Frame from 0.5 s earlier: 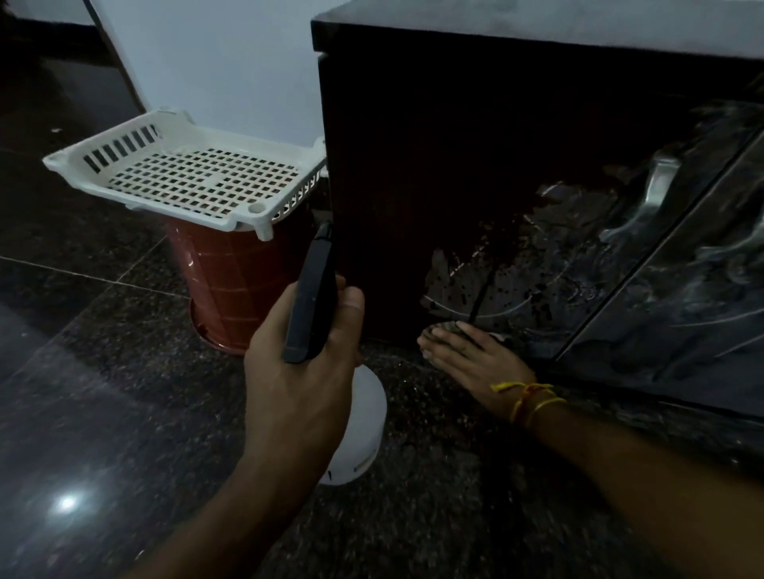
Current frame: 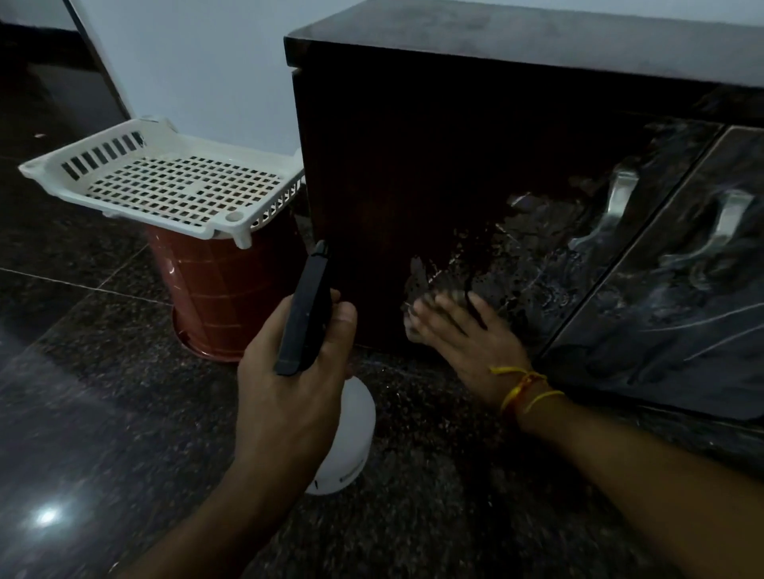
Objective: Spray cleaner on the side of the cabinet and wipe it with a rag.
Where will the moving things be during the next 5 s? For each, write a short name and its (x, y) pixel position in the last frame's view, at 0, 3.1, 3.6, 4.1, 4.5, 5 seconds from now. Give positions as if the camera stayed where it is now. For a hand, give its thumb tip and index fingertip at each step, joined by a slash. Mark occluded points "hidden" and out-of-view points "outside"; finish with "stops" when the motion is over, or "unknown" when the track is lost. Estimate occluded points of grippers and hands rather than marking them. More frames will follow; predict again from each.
white spray bottle with black trigger head: (308, 341) hidden hidden (459, 358) (484, 339) (479, 349)
olive striped rag: (439, 313) hidden hidden (638, 166) (624, 153) (612, 214)

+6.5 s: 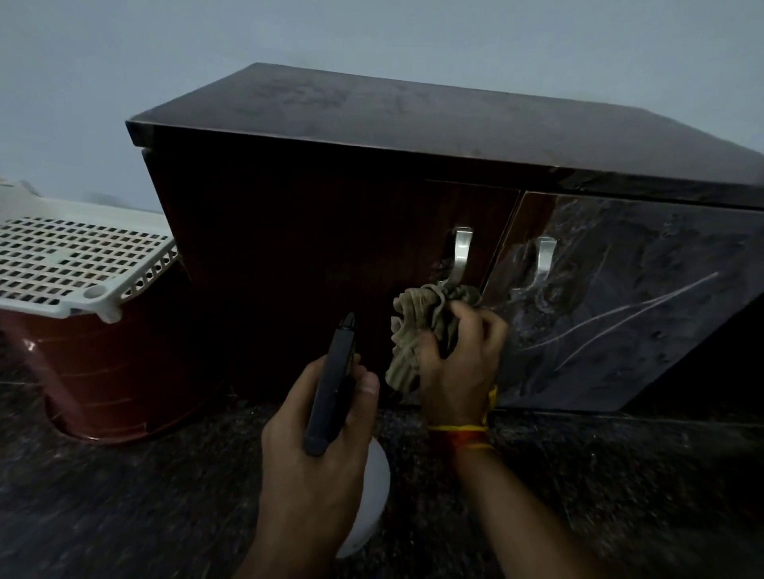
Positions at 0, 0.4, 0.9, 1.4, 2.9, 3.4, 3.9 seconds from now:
white spray bottle with black trigger head: (333, 418) (336, 422) (323, 421) (314, 426) (310, 408) (320, 411) (330, 414)
olive striped rag: (425, 325) (447, 260) (424, 338) (413, 360) (393, 406) (407, 382) (423, 355)
left hand: (376, 399)/(366, 353) (379, 396)/(371, 353) (372, 400)/(365, 353) (364, 403)/(355, 358) (348, 378)/(346, 347) unknown
right hand: (426, 328)/(448, 304) (442, 260)/(484, 240) (425, 343)/(439, 321) (422, 369)/(426, 348) (418, 402)/(428, 392) unknown

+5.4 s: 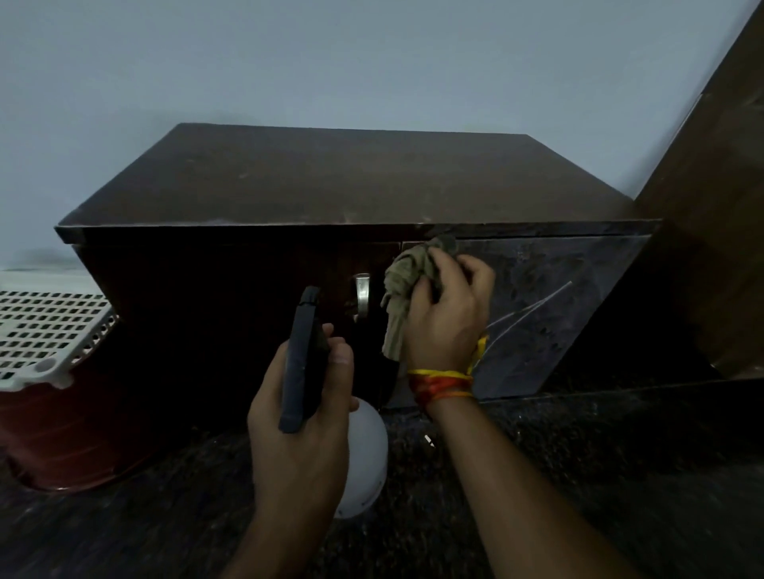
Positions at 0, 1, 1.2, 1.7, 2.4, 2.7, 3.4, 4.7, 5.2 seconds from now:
white spray bottle with black trigger head: (310, 392) (397, 376) (401, 382) (413, 360) (400, 354) (413, 351) (388, 364) (393, 357) (404, 355)
olive striped rag: (411, 284) (451, 266) (481, 274) (479, 274) (483, 271) (516, 264) (449, 258) (600, 240) (623, 238)
left hand: (344, 352)/(337, 323) (433, 349)/(437, 325) (439, 361)/(437, 331) (444, 335)/(445, 310) (432, 327)/(417, 308) (441, 325)/(430, 300) (415, 330)/(406, 315) (426, 304)/(404, 293) (432, 310)/(412, 296)
right hand: (430, 274)/(437, 249) (447, 289)/(459, 254) (482, 298)/(501, 258) (467, 317)/(486, 264) (448, 302)/(475, 258) (486, 287)/(514, 249) (400, 300)/(415, 242) (560, 256)/(607, 223) (585, 253)/(637, 221)

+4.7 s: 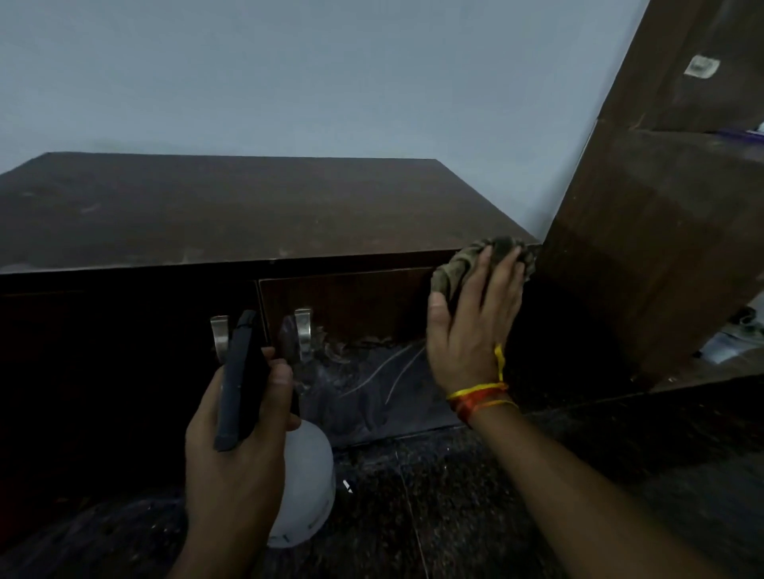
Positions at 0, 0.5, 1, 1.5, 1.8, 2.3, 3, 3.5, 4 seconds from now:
white spray bottle with black trigger head: (245, 413) (259, 409) (285, 406) (285, 414) (273, 416) (265, 424) (262, 431) (273, 432) (279, 443)
olive striped rag: (477, 267) (504, 264) (497, 283) (481, 289) (464, 332) (467, 336) (458, 327) (453, 323) (475, 342)
left hand: (281, 350)/(269, 335) (290, 356)/(279, 337) (321, 352)/(321, 333) (325, 385)/(330, 369) (311, 387)/(309, 363) (303, 395)/(299, 366) (295, 371)/(288, 351) (310, 379)/(302, 359) (316, 394)/(304, 363)
right hand: (437, 286)/(486, 249) (467, 281)/(517, 246) (454, 299)/(506, 263) (449, 302)/(490, 267) (437, 345)/(468, 311) (445, 342)/(480, 314) (432, 332)/(471, 305) (427, 329)/(468, 302) (458, 346)/(498, 326)

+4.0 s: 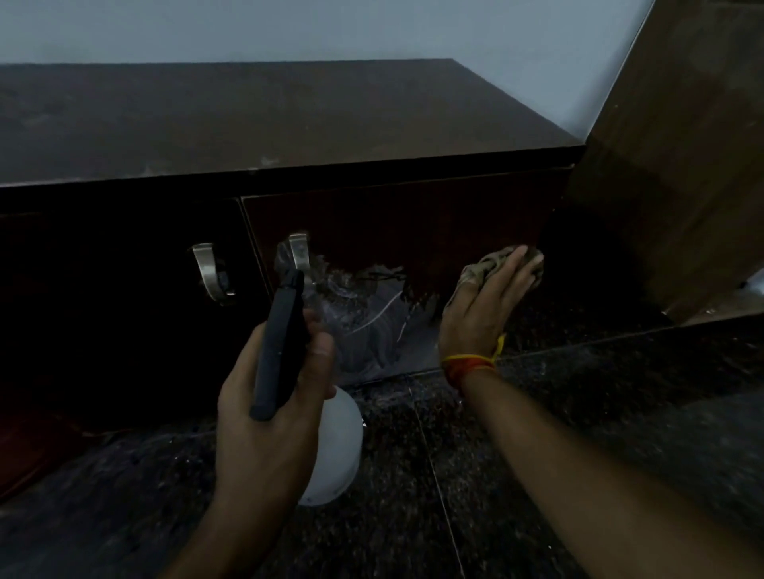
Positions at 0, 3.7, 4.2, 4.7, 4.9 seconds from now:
white spray bottle with black trigger head: (282, 380) hidden hidden (175, 418) (171, 419)
olive striped rag: (497, 272) hidden hidden (340, 372) (397, 337)

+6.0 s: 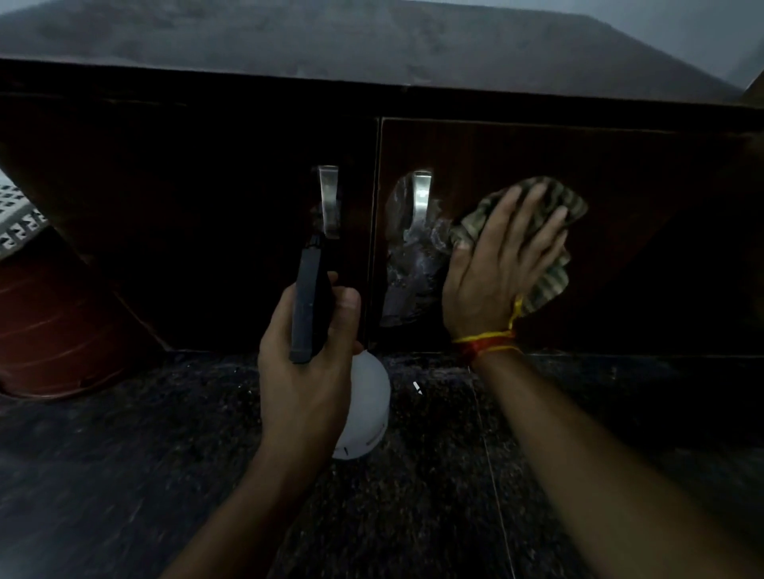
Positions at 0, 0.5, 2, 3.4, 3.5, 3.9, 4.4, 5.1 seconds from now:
white spray bottle with black trigger head: (315, 333) (326, 332) (302, 342) (244, 350) (241, 347) (267, 348) (269, 342) (263, 330)
olive striped rag: (523, 234) (492, 224) (422, 289) (375, 203) (376, 207) (400, 184) (409, 201) (410, 296)
left hand: (347, 296)/(349, 285) (363, 302)/(359, 274) (340, 311)/(338, 289) (279, 312)/(282, 286) (276, 309)/(278, 280) (302, 310)/(307, 284) (302, 306)/(307, 279) (294, 296)/(296, 274)
right hand: (466, 231)/(515, 184) (433, 236)/(471, 180) (390, 297)/(378, 262) (376, 210)/(368, 194) (374, 235)/(369, 207) (410, 177)/(431, 128) (411, 210)/(407, 169) (388, 319)/(401, 282)

